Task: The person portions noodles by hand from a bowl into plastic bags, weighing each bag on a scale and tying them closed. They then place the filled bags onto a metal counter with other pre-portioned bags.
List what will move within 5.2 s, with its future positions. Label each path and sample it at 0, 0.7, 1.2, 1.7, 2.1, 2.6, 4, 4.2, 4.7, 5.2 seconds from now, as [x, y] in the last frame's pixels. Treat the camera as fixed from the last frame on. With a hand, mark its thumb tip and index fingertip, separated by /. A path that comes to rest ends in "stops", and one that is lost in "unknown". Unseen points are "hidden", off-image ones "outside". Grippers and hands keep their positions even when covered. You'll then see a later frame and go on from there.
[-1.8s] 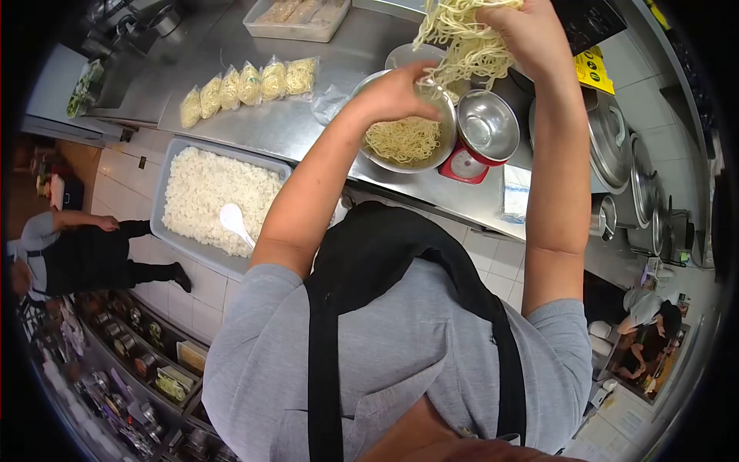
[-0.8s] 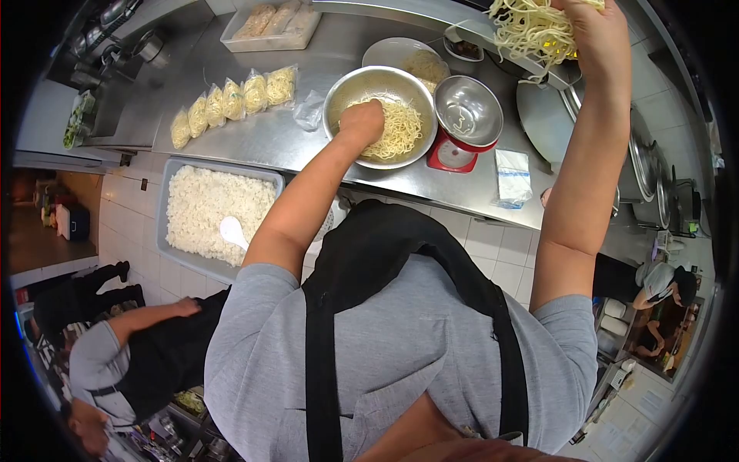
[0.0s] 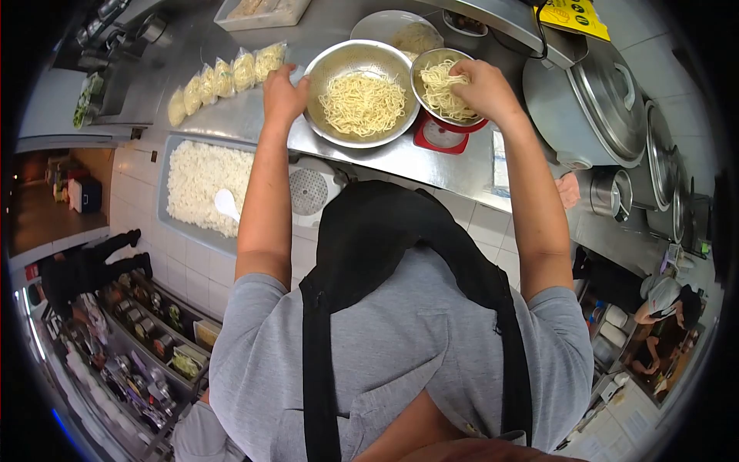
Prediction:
handful of yellow noodles: [446, 90] [453, 90] [453, 90] [453, 90] [453, 90] [453, 90] [453, 90] [439, 91] [433, 87] [449, 75]
small clear plastic bag: [294, 82] [301, 72] [306, 66] [278, 58] [304, 70] hidden [342, 75] [375, 46] [417, 50] [408, 40]
left hand: [304, 76]/[290, 64] [305, 63]/[301, 58] [333, 64]/[338, 59] [325, 50]/[325, 45] [384, 70]/[382, 59] [368, 62]/[360, 55] [322, 87]/[325, 60] [386, 72]/[357, 50] [423, 81]/[402, 51] [398, 50]/[387, 36]
right hand: [458, 86]/[455, 71] [490, 113]/[492, 113] [457, 147]/[463, 146] [474, 109]/[479, 106] [500, 89]/[499, 84] [502, 92]/[499, 83] [359, 96]/[351, 73] [452, 94]/[442, 62] [433, 101]/[427, 81] [456, 74]/[446, 57]

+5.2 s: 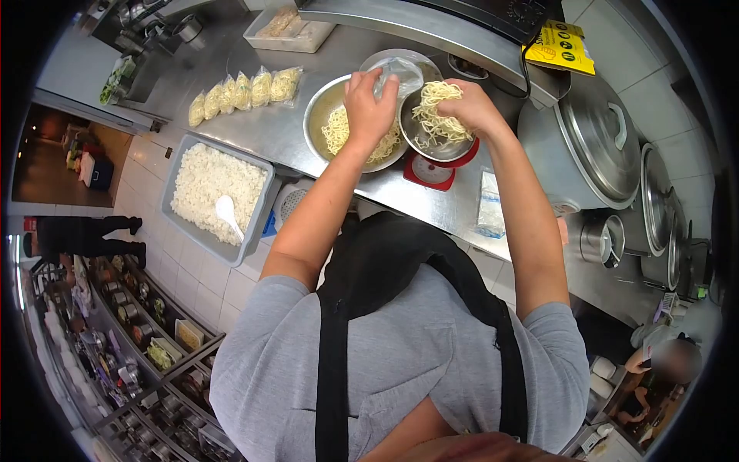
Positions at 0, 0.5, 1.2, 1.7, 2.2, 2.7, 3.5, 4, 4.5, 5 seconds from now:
handful of yellow noodles: [439, 112] [449, 109] [440, 114] [446, 129] [454, 117] [456, 113] [445, 113] [443, 123] [437, 125] [438, 116]
small clear plastic bag: [400, 76] [417, 90] [439, 110] [444, 118] [443, 127] [449, 124] [444, 126] [444, 133] [437, 133] [435, 129]
left hand: [387, 84]/[380, 71] [426, 102]/[441, 78] [433, 114]/[430, 111] [441, 106]/[439, 109] [430, 111]/[423, 105] [436, 107]/[432, 111] [443, 111]/[438, 113] [444, 114]/[441, 115] [431, 105]/[424, 107] [434, 99]/[434, 102]
right hand: [439, 109]/[433, 94] [446, 105]/[438, 86] [434, 112]/[438, 104] [433, 115]/[439, 106] [440, 107]/[434, 97] [448, 120]/[438, 103] [449, 109]/[439, 98] [445, 115]/[441, 116] [450, 125]/[446, 106] [440, 131]/[450, 111]

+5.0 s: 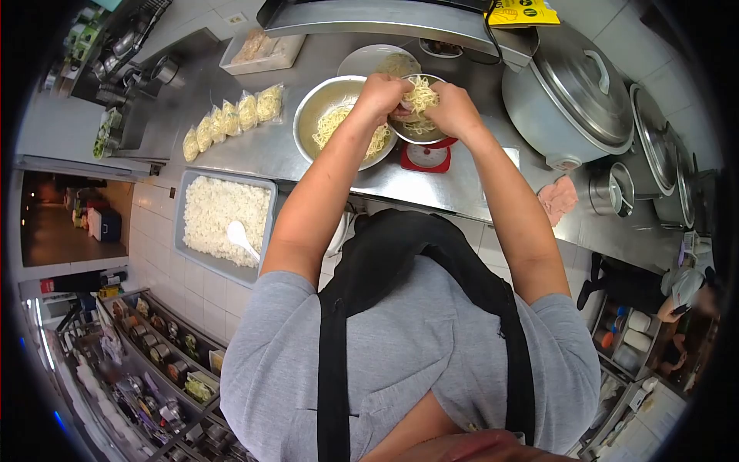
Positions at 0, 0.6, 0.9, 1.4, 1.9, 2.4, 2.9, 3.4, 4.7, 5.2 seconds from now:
handful of yellow noodles: [420, 100] [417, 116] [420, 101] [417, 107] [412, 94] [404, 95] [337, 115] [345, 137] [474, 189] [462, 192]
small clear plastic bag: [418, 112] [419, 105] [419, 94] [419, 97] [415, 82] [407, 83] [343, 92] [346, 122] [475, 187] [464, 187]
left hand: [410, 84]/[411, 87] [429, 78]/[430, 76] [419, 66]/[421, 64] [423, 55]/[427, 56] [403, 46]/[408, 43] [408, 42]/[417, 39] [320, 50]/[330, 39] [313, 100]/[325, 89] [468, 178]/[478, 163] [452, 170]/[458, 158]
right hand: [423, 113]/[429, 92] [429, 95]/[429, 85] [429, 108]/[439, 89] [436, 83]/[429, 74] [455, 75]/[441, 61] [436, 71]/[430, 60] [398, 151]/[398, 112] [396, 140]/[419, 137] [497, 162]/[485, 178] [485, 197]/[486, 187]

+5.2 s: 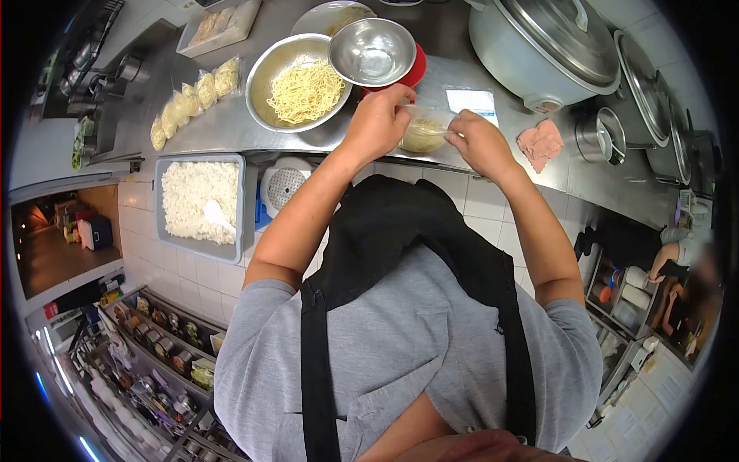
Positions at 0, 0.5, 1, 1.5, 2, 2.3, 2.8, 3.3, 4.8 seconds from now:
handful of yellow noodles: [423, 135] [428, 131] [432, 134] [429, 137] [433, 119] [424, 133] [421, 140] [409, 165] [117, 148]
small clear plastic bag: [424, 129] [431, 130] [432, 131] [429, 131] [427, 102] [424, 142] [417, 132] [409, 161] [117, 148]
left hand: [405, 111]/[412, 98] [408, 123]/[407, 110] [422, 138]/[429, 116] [430, 129]/[435, 117] [421, 109]/[426, 104] [417, 152]/[420, 139] [409, 127]/[404, 125] [405, 159]/[400, 144] [125, 143]/[116, 141]
right hand: [451, 139]/[451, 129] [461, 145]/[472, 95] [441, 127]/[439, 101] [435, 133]/[432, 129] [439, 111]/[444, 107] [438, 157]/[436, 140] [427, 128]/[437, 129] [423, 164]/[421, 147] [294, 136]/[303, 138]

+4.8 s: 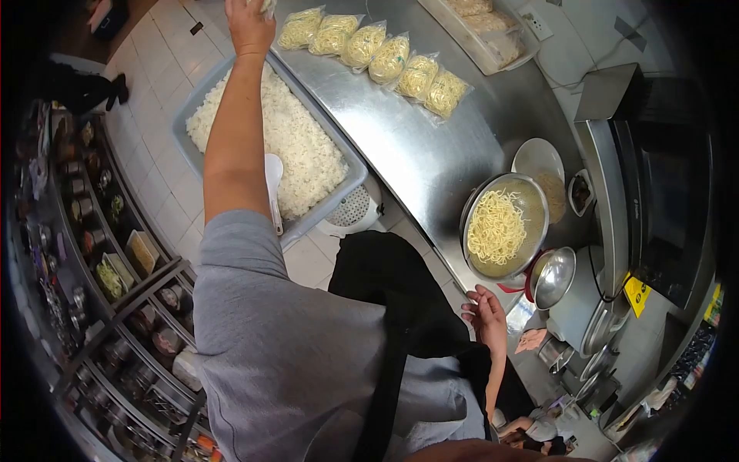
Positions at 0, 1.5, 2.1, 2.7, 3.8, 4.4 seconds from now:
handful of yellow noodles: [268, 7] [274, 23] stops
small clear plastic bag: [268, 7] [274, 23] stops
left hand: [271, 2]/outside [494, 152]/[499, 120] unknown
right hand: [484, 297]/[477, 288] [391, 360]/[386, 361] [417, 343]/[416, 342] [419, 338]/[419, 338] [570, 358]/[561, 355] [564, 367]/[558, 361]

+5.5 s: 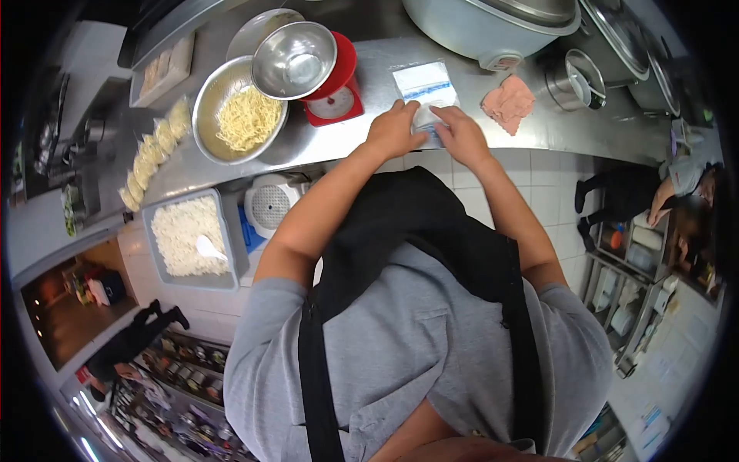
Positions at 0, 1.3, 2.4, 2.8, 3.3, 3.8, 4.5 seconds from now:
bunch of clear plastic bags: [425, 92] [425, 92] [431, 96] [468, 101] [436, 74] [456, 87] [502, 140]
left hand: [422, 124]/[414, 115] [427, 123]/[411, 91] [427, 116]/[414, 90] [427, 118]/[409, 82] [412, 62]/[414, 59] [390, 80]/[386, 81] [442, 116]/[448, 134]
right hand: [439, 126]/[433, 116] [425, 110]/[432, 109] [435, 110]/[441, 110] [490, 52]/[490, 65] [487, 76]/[482, 75] [525, 91]/[518, 92] [544, 119]/[538, 127]

